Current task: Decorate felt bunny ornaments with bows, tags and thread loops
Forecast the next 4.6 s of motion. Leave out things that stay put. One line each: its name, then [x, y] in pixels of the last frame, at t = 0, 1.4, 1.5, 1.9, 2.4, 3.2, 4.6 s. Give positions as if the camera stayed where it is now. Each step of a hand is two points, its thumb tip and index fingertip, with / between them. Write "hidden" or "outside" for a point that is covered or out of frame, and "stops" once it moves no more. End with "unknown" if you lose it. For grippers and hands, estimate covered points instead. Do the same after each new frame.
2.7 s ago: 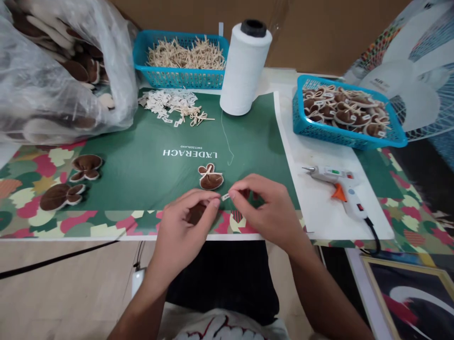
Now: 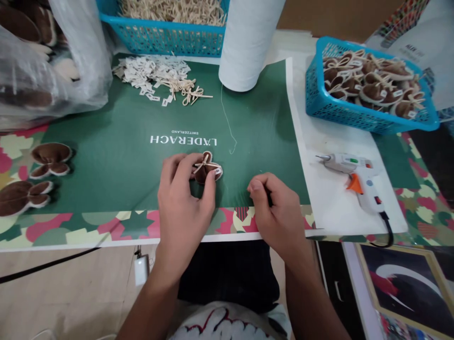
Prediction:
left hand: [213, 172]/[209, 158] [205, 271]/[220, 286] [196, 278]/[205, 294] [153, 259]/[158, 261] [201, 242]/[214, 252] [209, 182]/[198, 151] [199, 178]/[192, 157]
right hand: [253, 184]/[248, 196] [253, 204]/[250, 220] [254, 186]/[246, 197] [224, 181]/[216, 177] [229, 166]/[212, 158] [220, 178]/[222, 176] [347, 247]/[327, 238]

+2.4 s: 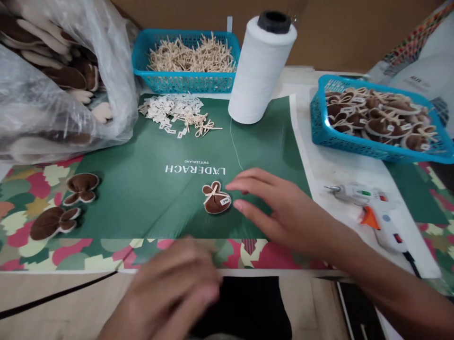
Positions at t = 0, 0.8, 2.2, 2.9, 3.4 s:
left hand: [212, 281]/[225, 294] [220, 211]/[211, 182] [211, 210]/[206, 191] outside outside
right hand: [240, 202]/[224, 194] [231, 207]/[233, 205] [371, 295]/[346, 280] outside outside

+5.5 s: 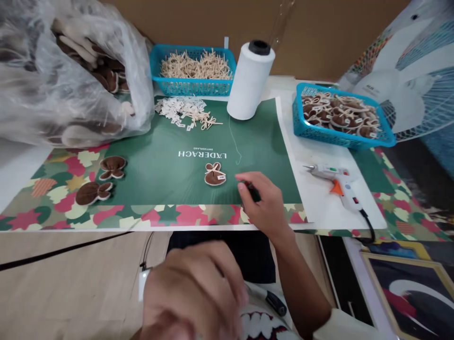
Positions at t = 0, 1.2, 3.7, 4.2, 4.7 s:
brown felt bunny: [113, 167] [113, 167] [113, 167] [113, 167] [159, 172]
right hand: [243, 183]/[235, 177] [221, 170]/[208, 166] [371, 116]/[361, 110] [374, 125]/[364, 119] [271, 201]/[259, 195]

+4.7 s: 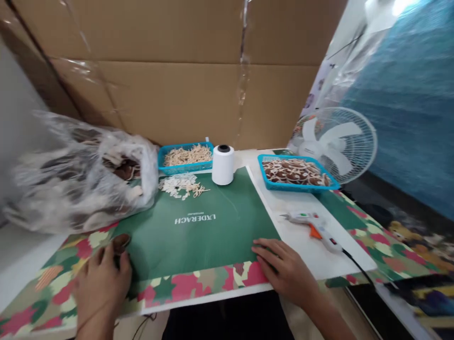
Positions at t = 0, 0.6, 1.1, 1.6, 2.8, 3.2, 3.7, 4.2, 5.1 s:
brown felt bunny: [161, 240] [201, 245] [229, 238] stops
white hot glue gun: [315, 225] [315, 225] [316, 221] [324, 218] [263, 230] [261, 232] [262, 231] [264, 232] [274, 242]
right hand: [263, 259]/[251, 254] [237, 211]/[232, 204] [320, 236]/[323, 226] [324, 232]/[326, 237] [266, 247]/[265, 248] [266, 248]/[267, 249] [268, 248]/[270, 248] [269, 249]/[270, 247] [276, 260]/[276, 260]

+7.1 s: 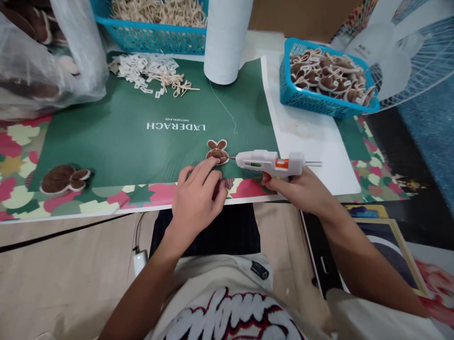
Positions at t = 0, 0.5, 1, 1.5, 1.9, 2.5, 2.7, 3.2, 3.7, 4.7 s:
white hot glue gun: [274, 163] [281, 162] [326, 149] stops
beige twine bow: hidden hidden hidden [175, 88] [183, 89] [197, 118] [206, 123] [203, 123] [216, 139] [216, 146]
left hand: [221, 181]/[223, 183] [221, 181]/[223, 183] [214, 186]/[220, 187] [206, 186]/[215, 182] [202, 183]/[209, 177] [202, 112]/[195, 117] [214, 124]/[200, 116] [207, 124]/[195, 123] [214, 143]/[208, 139] [211, 150]/[218, 147]
right hand: [266, 181]/[265, 183] [268, 183]/[268, 182] [316, 152]/[334, 171] [187, 90]/[181, 87] [190, 91]/[183, 84] [206, 114]/[198, 119] [206, 119]/[202, 115] [209, 125]/[209, 128] [217, 135]/[216, 136] [217, 144]/[216, 147]

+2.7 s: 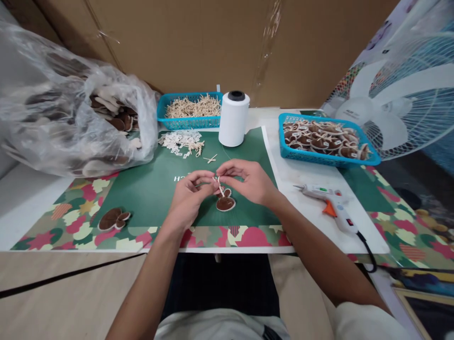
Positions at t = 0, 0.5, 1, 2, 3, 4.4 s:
beige twine bow: [219, 183] [216, 183] [226, 193] [227, 196] [227, 195] [225, 199]
left hand: [223, 185]/[215, 177] [219, 183]/[211, 182] [224, 195]/[221, 192] [223, 199]/[229, 197] [225, 211]/[234, 197] [230, 217]/[236, 204]
right hand: [219, 180]/[216, 176] [221, 184]/[221, 185] [227, 189]/[227, 189] [229, 194]/[228, 196] [227, 196]/[229, 195] [225, 200]/[230, 199]

